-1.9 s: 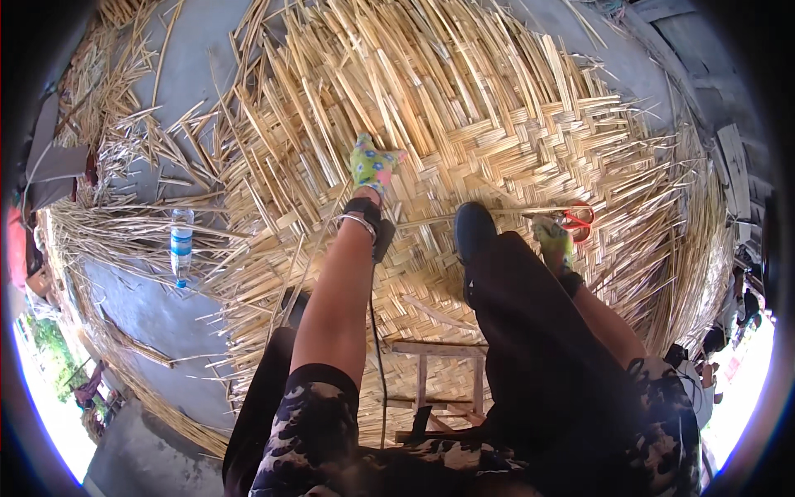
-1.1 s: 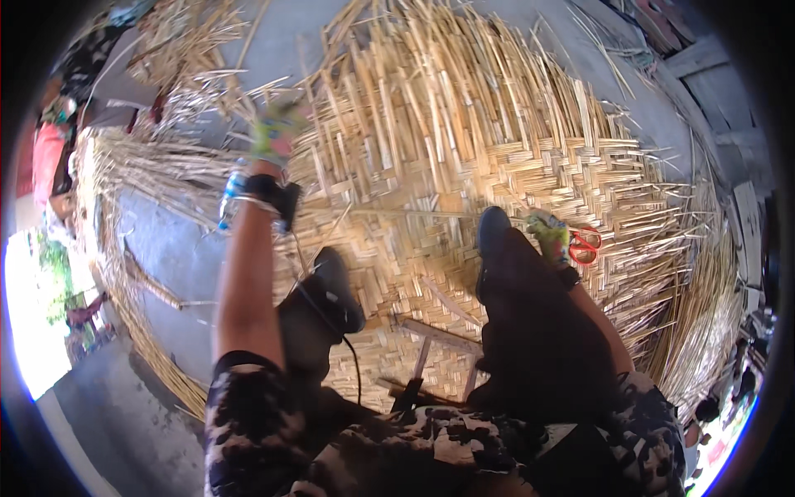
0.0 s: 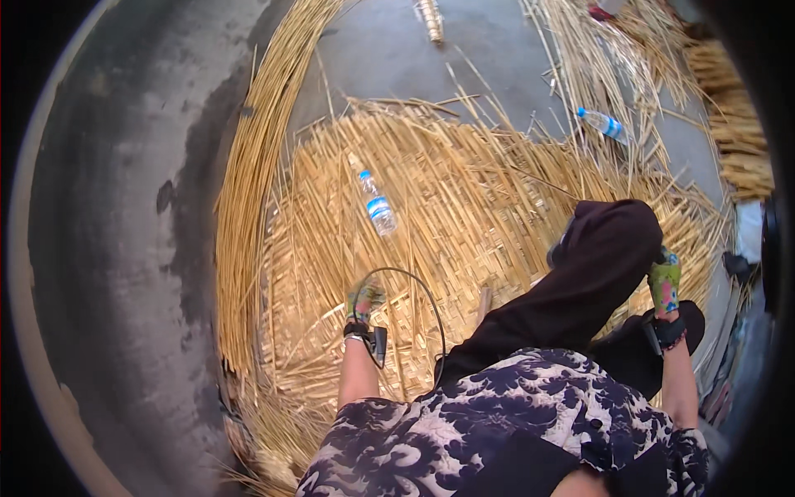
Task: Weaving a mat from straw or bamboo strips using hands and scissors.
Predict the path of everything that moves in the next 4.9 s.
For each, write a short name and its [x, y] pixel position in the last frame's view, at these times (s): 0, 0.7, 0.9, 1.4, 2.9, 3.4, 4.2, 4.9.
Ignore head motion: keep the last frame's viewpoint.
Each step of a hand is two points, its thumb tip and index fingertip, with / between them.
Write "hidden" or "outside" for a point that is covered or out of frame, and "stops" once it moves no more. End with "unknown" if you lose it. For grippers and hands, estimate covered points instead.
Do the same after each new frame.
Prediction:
long flat straw strip: hidden hidden hidden hidden hidden [699, 185] [729, 210] [735, 207]
left hand: [377, 281]/[379, 282] [441, 261]/[439, 261] [500, 219]/[499, 208] [384, 280]/[377, 280] [488, 203]/[491, 189] [602, 145]/[593, 105] [730, 238]/[727, 234] [729, 254]/[727, 251]
right hand: [649, 257]/[646, 250] [589, 201]/[581, 163] [526, 202]/[518, 173] [631, 125]/[623, 100] [551, 183]/[545, 171] [719, 173]/[720, 142] [716, 281]/[716, 268] [716, 285]/[714, 280]

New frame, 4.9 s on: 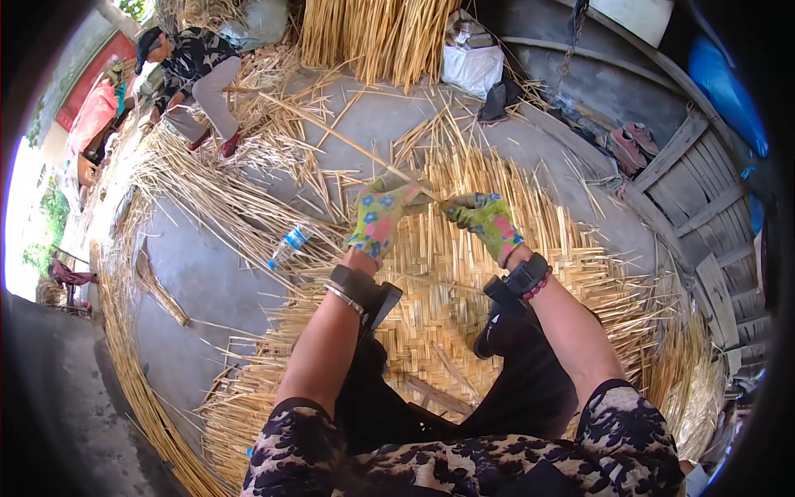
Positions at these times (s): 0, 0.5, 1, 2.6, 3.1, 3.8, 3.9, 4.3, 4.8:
long flat straw strip: [366, 152] [378, 150] [394, 153] [491, 218] [482, 217] [488, 218] [489, 220] hidden hidden
left hand: [416, 183]/[415, 180] [419, 190]/[418, 186] [424, 192]/[420, 183] [423, 246]/[418, 236] [434, 241]/[427, 240] [429, 200]/[446, 212] [440, 203]/[454, 217] [431, 219]/[440, 219] [439, 222]/[441, 213]
right hand: [450, 212]/[447, 209] [452, 206]/[448, 204] [448, 210]/[443, 214] [489, 236]/[488, 234] [485, 224]/[482, 224] [485, 226]/[482, 227] [489, 227]/[487, 225] [481, 228]/[476, 228] [489, 247]/[488, 250]

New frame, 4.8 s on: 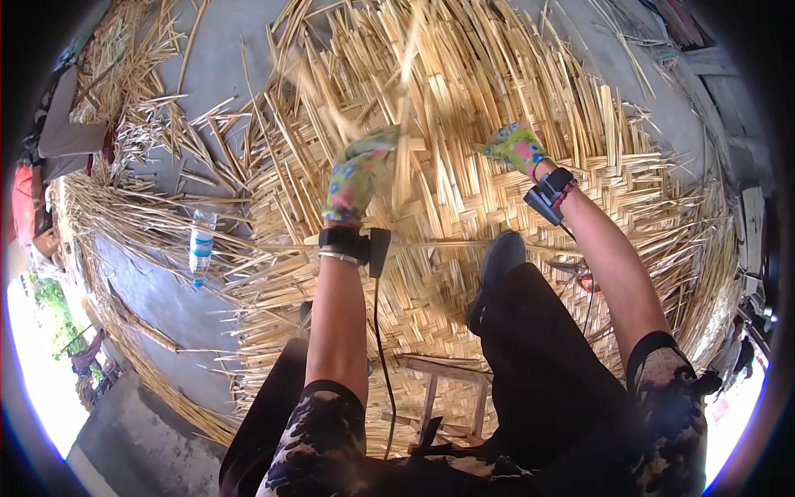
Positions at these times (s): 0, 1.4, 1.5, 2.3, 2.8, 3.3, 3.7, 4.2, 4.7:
left hand: [383, 151]/[382, 131] [384, 185]/[372, 179] [386, 178]/[375, 171] [370, 181]/[362, 175] [381, 182]/[374, 179] [380, 213]/[377, 211] [320, 226]/[320, 220] [346, 200]/[344, 199] [353, 209]/[357, 202]
right hand: [485, 145]/[483, 145] [493, 138]/[488, 142] [498, 139]/[492, 141] [481, 135]/[489, 130] [492, 147]/[502, 145] [485, 174]/[486, 159] [382, 208]/[378, 207] [384, 199]/[387, 193] [393, 199]/[390, 191]

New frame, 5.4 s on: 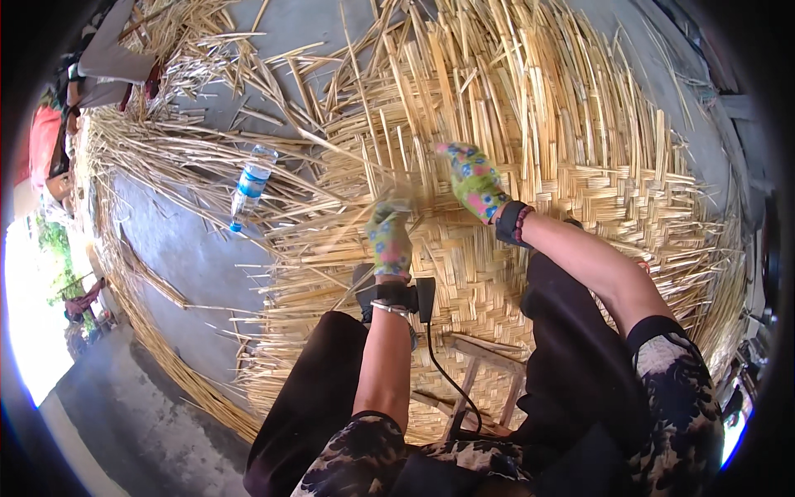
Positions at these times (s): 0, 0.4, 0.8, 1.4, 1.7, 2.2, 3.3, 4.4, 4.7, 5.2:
left hand: [412, 204]/[410, 198] [390, 196]/[386, 194] [359, 171]/[361, 170] [397, 175]/[396, 166] [403, 179]/[383, 159] [409, 181]/[386, 162] [490, 147]/[481, 128] [569, 164]/[552, 159] [572, 163]/[562, 162] [582, 153]/[572, 159]
right hand: [461, 168]/[447, 143] [430, 144]/[420, 132] [419, 180]/[419, 172] [419, 175]/[416, 173] [463, 208]/[451, 182] [473, 216]/[457, 184] [550, 157]/[549, 156] [611, 139]/[613, 130] [593, 139]/[589, 138] [580, 140]/[586, 135]

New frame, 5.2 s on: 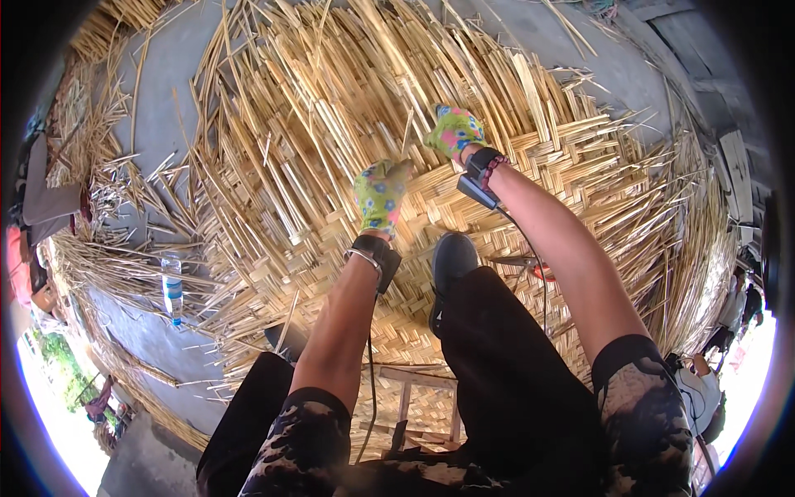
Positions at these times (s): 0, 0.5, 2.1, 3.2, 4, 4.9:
left hand: [407, 164]/[404, 173] [404, 165]/[401, 171] [411, 164]/[404, 163] [414, 170]/[411, 162] [428, 200]/[421, 164] [343, 266]/[347, 258]
right hand: [428, 136]/[437, 125] [433, 138]/[442, 136] [437, 144]/[445, 128] [452, 137]/[457, 138] [476, 157]/[475, 144] [523, 229]/[522, 200]

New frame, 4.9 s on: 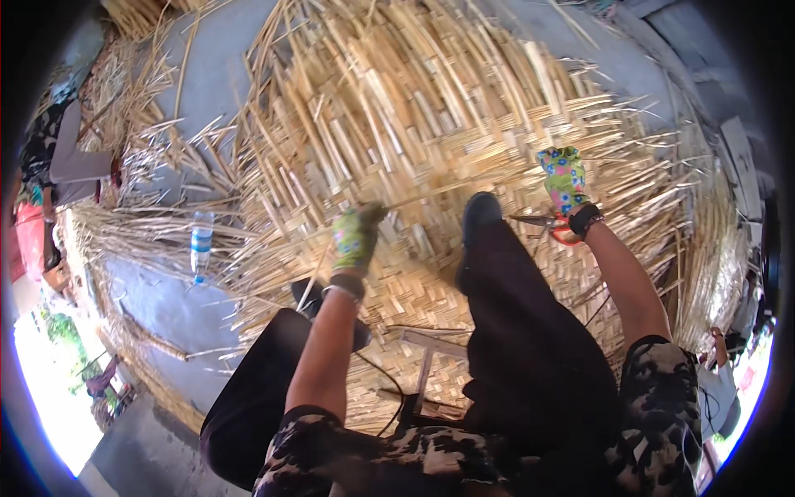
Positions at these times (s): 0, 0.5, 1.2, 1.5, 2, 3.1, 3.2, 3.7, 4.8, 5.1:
long thin straw strip: [422, 196] [391, 198] [336, 226] [274, 204] [262, 430] [176, 458] [177, 457] [268, 459] [667, 296] [694, 248]
left hand: [378, 214]/[381, 208] [364, 247]/[338, 230] [450, 221]/[461, 188] [435, 330]/[430, 302] [249, 456]/[258, 426] outside outside outside [461, 434]/[462, 399] [446, 432]/[442, 419]
right hand: [541, 189]/[539, 163] [533, 242]/[532, 226] [539, 234]/[525, 211] [537, 266]/[535, 243] [517, 411]/[517, 420] outside outside [405, 495]/[388, 457] [505, 428]/[512, 412] [493, 445]/[521, 400]

